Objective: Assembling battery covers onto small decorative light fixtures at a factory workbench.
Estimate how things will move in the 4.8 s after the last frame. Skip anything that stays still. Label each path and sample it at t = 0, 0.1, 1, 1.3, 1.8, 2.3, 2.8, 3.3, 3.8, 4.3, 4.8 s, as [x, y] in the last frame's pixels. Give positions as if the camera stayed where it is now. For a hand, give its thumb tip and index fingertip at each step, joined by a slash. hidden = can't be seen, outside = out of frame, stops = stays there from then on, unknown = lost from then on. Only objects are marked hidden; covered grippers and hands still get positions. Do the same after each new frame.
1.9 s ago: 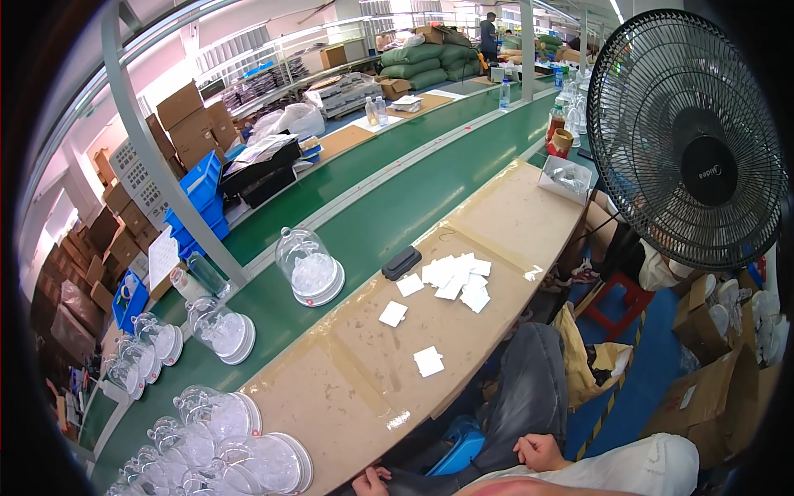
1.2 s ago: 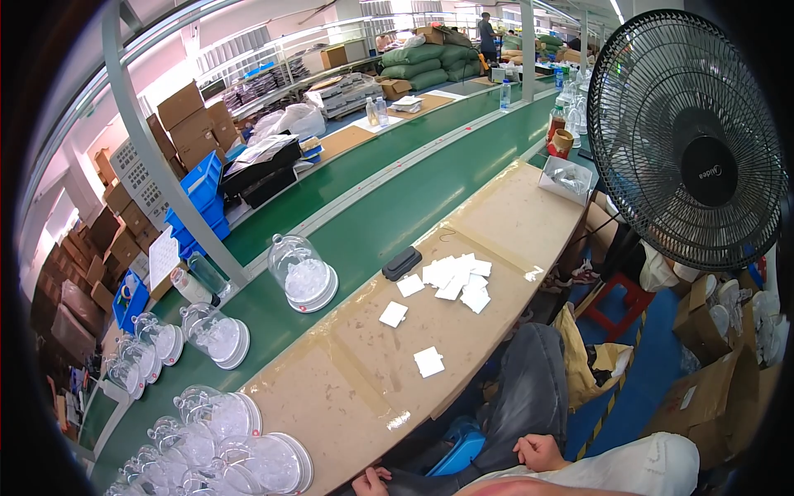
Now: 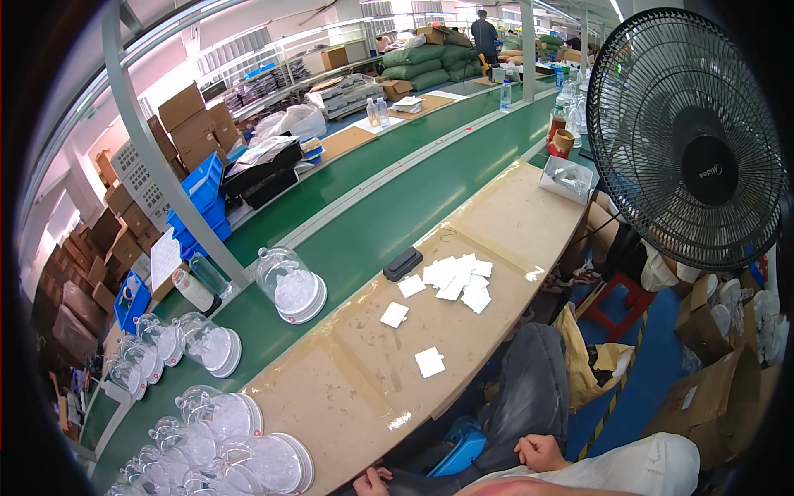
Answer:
left hand: [371, 468]/[384, 473] [373, 468]/[386, 473] [364, 467]/[378, 470] [366, 468]/[382, 470] [368, 468]/[385, 469] [416, 448]/[410, 446] [445, 443]/[443, 441] [437, 441]/[436, 440] stops
right hand: [521, 442]/[518, 453] [521, 442]/[517, 453] [521, 444]/[517, 453] [520, 443]/[517, 453] [522, 443]/[519, 453] [480, 427]/[472, 432] [448, 427]/[449, 425] [443, 433]/[445, 432] stops

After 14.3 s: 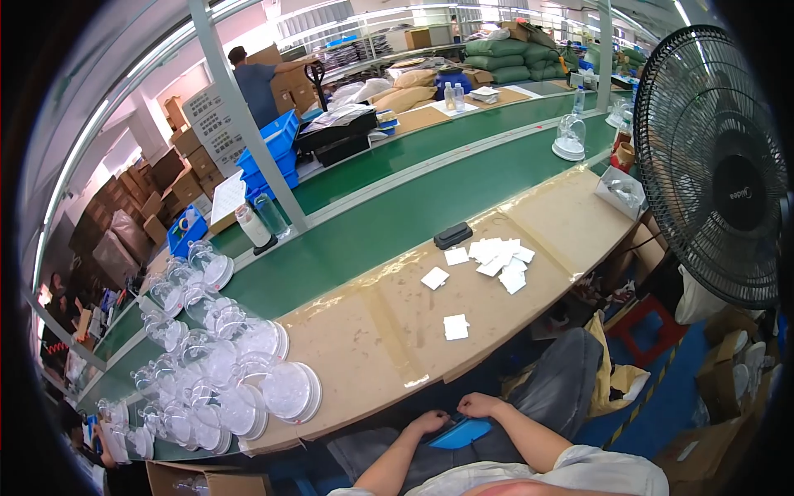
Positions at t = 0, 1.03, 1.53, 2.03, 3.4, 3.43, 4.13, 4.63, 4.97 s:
yellow woven sack: [614, 377] [614, 377] [614, 377] [614, 377] [559, 416] [558, 415] [574, 386] [567, 385] [568, 383]
left hand: [449, 417]/[448, 416] [452, 414]/[450, 417] [446, 418]/[448, 418] [437, 421]/[437, 420] [432, 427]/[430, 424] [429, 426]/[427, 423] [437, 422]/[437, 421] stops
right hand: [455, 410]/[457, 410] [458, 408]/[461, 409] [493, 391]/[492, 382] [614, 387]/[626, 375] [527, 484]/[524, 482] [527, 483]/[524, 482] [577, 430]/[580, 427] [586, 385]/[587, 380] [500, 398]/[497, 398]

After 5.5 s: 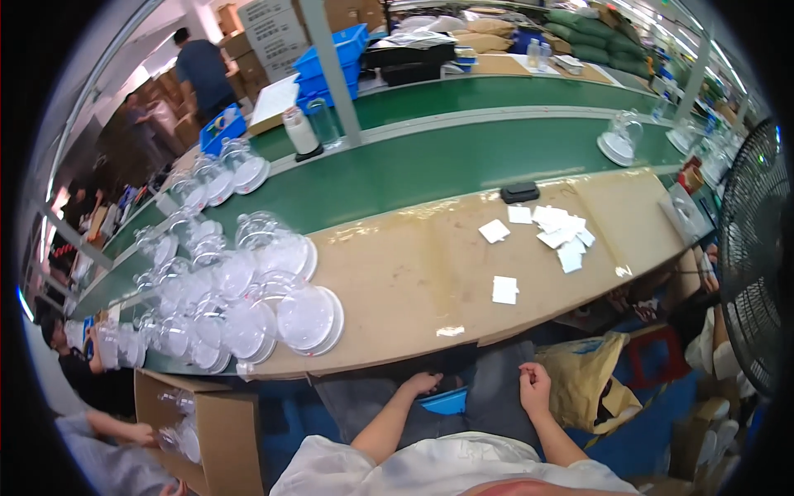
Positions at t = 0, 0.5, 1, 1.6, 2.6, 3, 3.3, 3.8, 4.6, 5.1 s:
left hand: [441, 374]/[438, 379] [443, 373]/[438, 382] [449, 370]/[442, 381] [450, 368]/[442, 375] [450, 370]/[442, 374] [447, 369]/[443, 376] [449, 368]/[444, 377] [402, 381]/[409, 389] [338, 392]/[352, 394] [339, 402]/[349, 400]
right hand: [524, 371]/[521, 369] [527, 370]/[525, 368] [536, 365]/[532, 362] [534, 360]/[531, 358] [532, 359]/[529, 357] [533, 360]/[529, 356] [527, 356]/[524, 354] [477, 339]/[470, 333] [475, 336]/[467, 334] [473, 351]/[473, 343]

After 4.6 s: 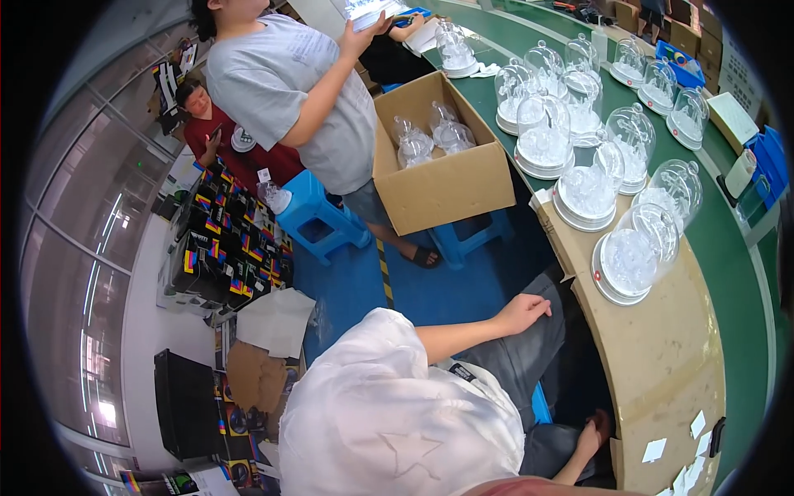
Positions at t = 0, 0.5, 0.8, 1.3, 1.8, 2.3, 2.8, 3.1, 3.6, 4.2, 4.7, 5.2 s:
white square battery cover: [654, 450] [654, 450] [654, 450] [654, 450] [650, 450] [661, 474] [654, 475] [647, 477] [648, 482] [640, 483] outside [659, 479]
clear dome light with white base: hidden hidden hidden hidden hidden hidden hidden hidden hidden hidden [706, 430] [690, 387]
left hand: [548, 303]/[546, 316] [535, 304]/[536, 312] [535, 301]/[534, 314] [533, 297]/[532, 310] [533, 296]/[532, 309] [529, 293]/[529, 304] [640, 423]/[644, 425] unknown
right hand: [594, 419]/[596, 411] [582, 421]/[589, 419] [591, 462]/[592, 456] [643, 466]/[661, 467] [639, 465]/[648, 464] [646, 485]/[652, 485] [640, 487]/[643, 486] [633, 485]/[637, 488] [635, 490]/[639, 494] [628, 492]/[634, 493] outside outside/[653, 495]

